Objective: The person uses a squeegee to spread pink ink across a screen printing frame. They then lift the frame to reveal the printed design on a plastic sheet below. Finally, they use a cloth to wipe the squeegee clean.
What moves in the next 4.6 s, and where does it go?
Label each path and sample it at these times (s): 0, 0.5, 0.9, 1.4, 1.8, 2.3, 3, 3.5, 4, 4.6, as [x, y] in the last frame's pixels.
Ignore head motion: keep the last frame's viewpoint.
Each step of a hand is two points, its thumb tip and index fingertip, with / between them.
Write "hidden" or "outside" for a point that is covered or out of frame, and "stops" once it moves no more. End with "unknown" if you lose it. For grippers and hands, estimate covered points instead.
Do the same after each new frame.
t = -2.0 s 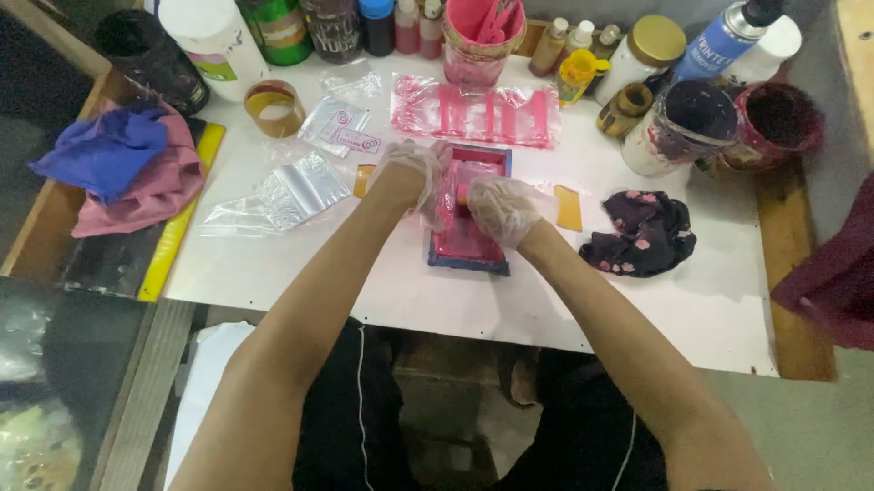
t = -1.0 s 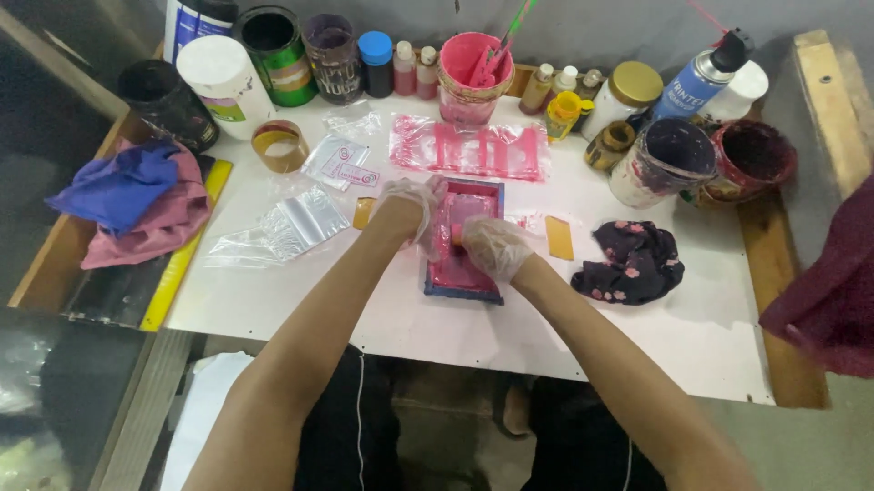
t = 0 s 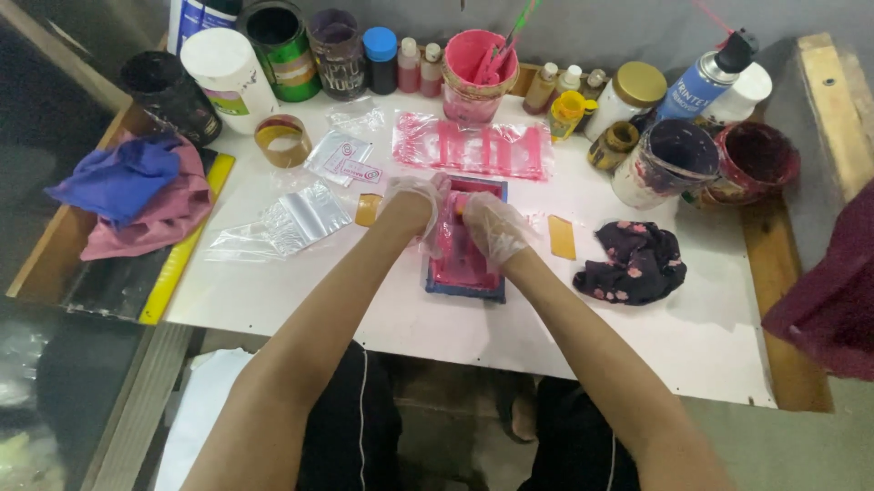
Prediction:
small orange squeegee: [463, 206] [461, 253] [466, 224] [464, 219] [468, 196] [464, 235] [464, 200] [463, 239] [468, 258] [460, 207]
left hand: [444, 234]/[452, 197] [439, 220]/[453, 182] [443, 227]/[455, 197] [444, 226]/[451, 208] [452, 205]/[445, 195] [454, 211]/[454, 198] [414, 247]/[439, 176] [426, 235]/[448, 180] [448, 216]/[457, 187] [449, 199]/[457, 182]
right hand: [460, 209]/[470, 217] [464, 241]/[473, 243] [459, 237]/[480, 241] [459, 214]/[460, 213] [475, 208]/[484, 207] [465, 249]/[471, 246] [463, 220]/[468, 212] [466, 252]/[474, 249] [472, 262]/[474, 264] [469, 205]/[472, 198]

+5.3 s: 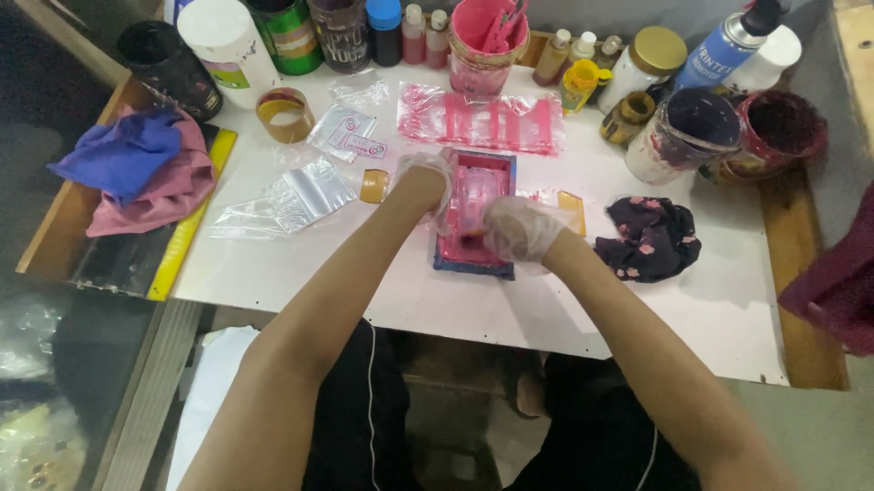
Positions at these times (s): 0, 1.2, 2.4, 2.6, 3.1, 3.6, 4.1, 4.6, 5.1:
small orange squeegee: [474, 237] [475, 243] [474, 220] [475, 242] [477, 164] [490, 160] [490, 160] [490, 160] [491, 151]
left hand: [422, 225]/[456, 151] [441, 208]/[454, 183] [442, 214]/[451, 160] [455, 183]/[461, 164] [443, 229]/[464, 163] [442, 222]/[455, 186] [445, 208]/[439, 177] [450, 192]/[440, 188] [450, 186]/[434, 176]
right hand: [492, 230]/[503, 231] [486, 258]/[496, 257] [492, 244]/[491, 235] [491, 258]/[499, 251] [497, 173]/[499, 163] [513, 139]/[510, 135] [552, 203]/[549, 201] [544, 212]/[539, 212] [548, 217]/[546, 218]

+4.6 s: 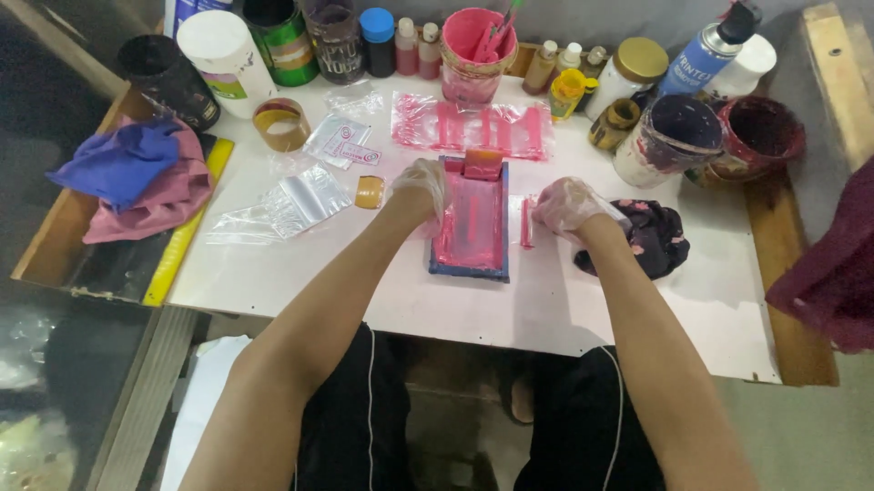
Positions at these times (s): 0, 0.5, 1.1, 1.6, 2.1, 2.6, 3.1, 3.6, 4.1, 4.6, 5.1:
blue screen printing frame with pink ink: [470, 218] [466, 211] [429, 155] [432, 156] [432, 159] [432, 161] [434, 165] [466, 215] [488, 187] [494, 173] [426, 209]
small orange squeegee: [482, 165] [483, 157] [422, 91] [425, 92] [426, 96] [427, 99] [431, 103] [497, 159] [514, 125] [522, 115] [442, 164]
left hand: [444, 197]/[435, 194] [444, 191]/[429, 182] [391, 148]/[368, 138] [394, 145]/[381, 148] [389, 148]/[385, 152] [393, 146]/[380, 147] [398, 145]/[380, 146] [458, 174]/[438, 162] [450, 150]/[445, 142] [446, 142]/[438, 144] [411, 186]/[388, 188]
right hand: [536, 214]/[531, 215] [540, 219]/[538, 220] [552, 207]/[545, 206] [500, 204]/[498, 201] [498, 214]/[500, 214] [502, 219]/[499, 218] [517, 194]/[513, 193] [509, 155]/[510, 140] [521, 127]/[522, 120] [533, 120]/[524, 108] [447, 157]/[446, 150]

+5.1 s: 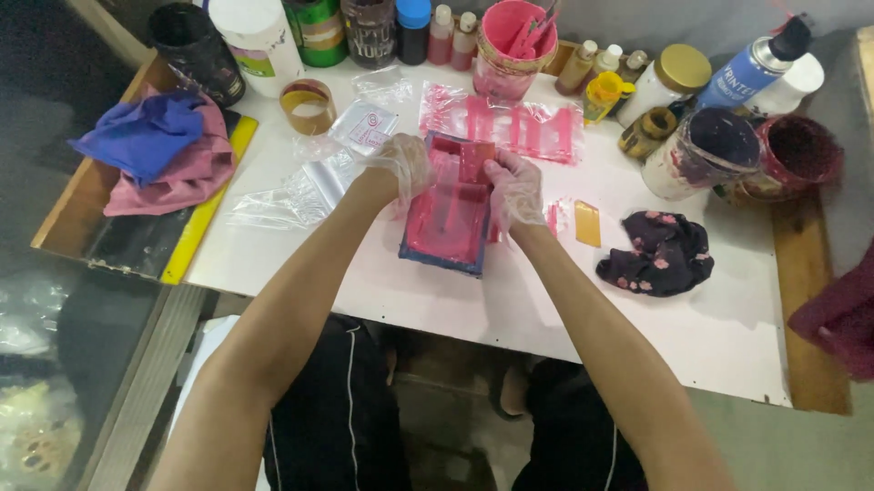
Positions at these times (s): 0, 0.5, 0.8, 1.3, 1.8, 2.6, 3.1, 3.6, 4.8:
blue screen printing frame with pink ink: [451, 206] [442, 209] [446, 209] [486, 180] [466, 198] [444, 205] stops
small orange squeegee: [477, 162] [464, 162] [469, 162] [516, 127] [488, 160] [474, 161] [471, 165] [482, 155] [470, 164]
left hand: [436, 180]/[412, 180] [430, 186]/[407, 181] [431, 184]/[410, 183] [450, 149]/[435, 156] [441, 172]/[426, 178] [417, 179]/[403, 182] [420, 181]/[405, 188] [423, 190]/[398, 186] [424, 197]/[410, 156]
right hand: [480, 155]/[479, 147] [468, 158]/[464, 152] [472, 158]/[469, 152] [520, 122]/[519, 113] [487, 149]/[492, 142] [480, 155]/[479, 150] [473, 157]/[472, 151] [490, 149]/[492, 142] [470, 156]/[474, 152]

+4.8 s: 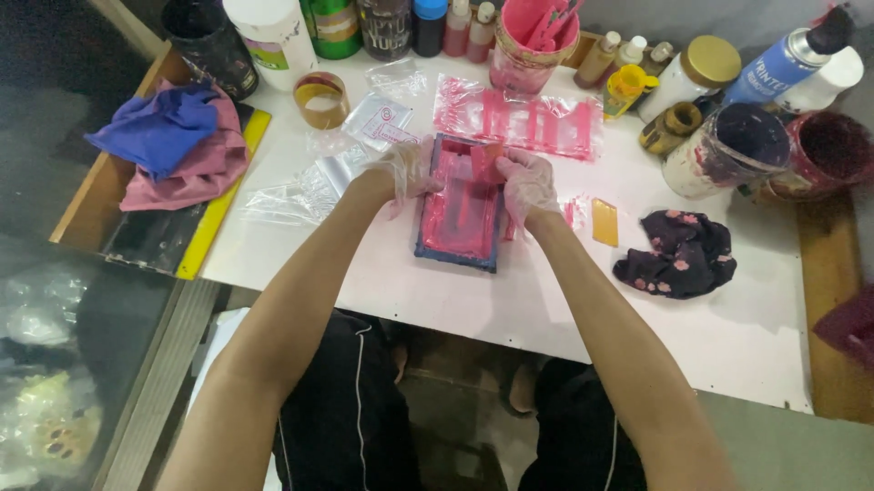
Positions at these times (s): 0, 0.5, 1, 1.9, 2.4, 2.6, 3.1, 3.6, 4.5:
small orange squeegee: [488, 162] [486, 161] [483, 154] [461, 186] [462, 236] [470, 213] [461, 165] [457, 212] [459, 166]
left hand: [440, 196]/[426, 153] [447, 190]/[433, 141] [443, 194]/[434, 141] [445, 188]/[433, 170] [441, 197]/[432, 172] [443, 196]/[432, 168] [444, 188]/[435, 166] [443, 193]/[436, 161] [446, 189]/[436, 175]
right hand: [488, 154]/[492, 150] [485, 153]/[489, 148] [490, 147]/[493, 140] [461, 196]/[465, 197] [465, 247]/[472, 244] [462, 217]/[467, 216] [453, 178]/[467, 179] [459, 220]/[470, 217] [459, 167]/[470, 171]

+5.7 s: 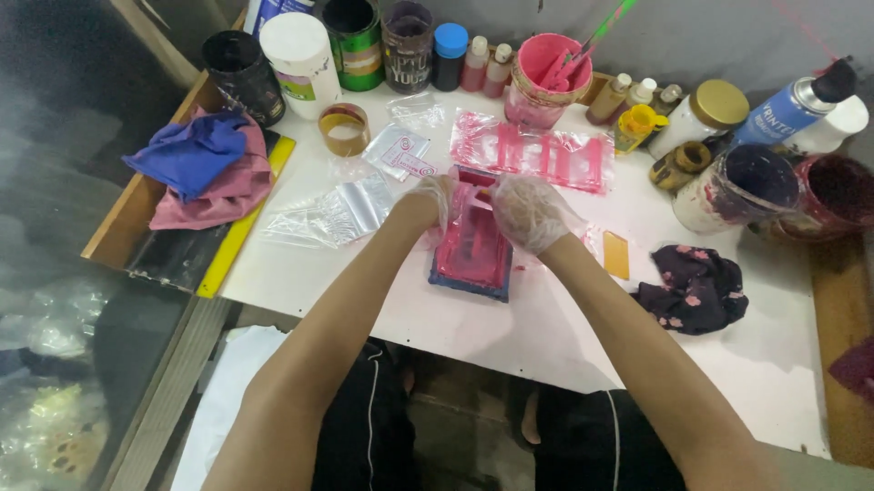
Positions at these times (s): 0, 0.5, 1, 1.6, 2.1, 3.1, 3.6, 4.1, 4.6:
small orange squeegee: [486, 195] [475, 214] [476, 256] [473, 201] [471, 256] [475, 207] [471, 256] [473, 196] [472, 257]
right hand: [493, 212]/[495, 199] [479, 245]/[476, 231] [476, 267]/[490, 260] [460, 226]/[467, 219] [477, 263]/[476, 257] [458, 233]/[467, 226] [455, 267]/[476, 263] [470, 205]/[477, 202] [467, 269]/[480, 266]

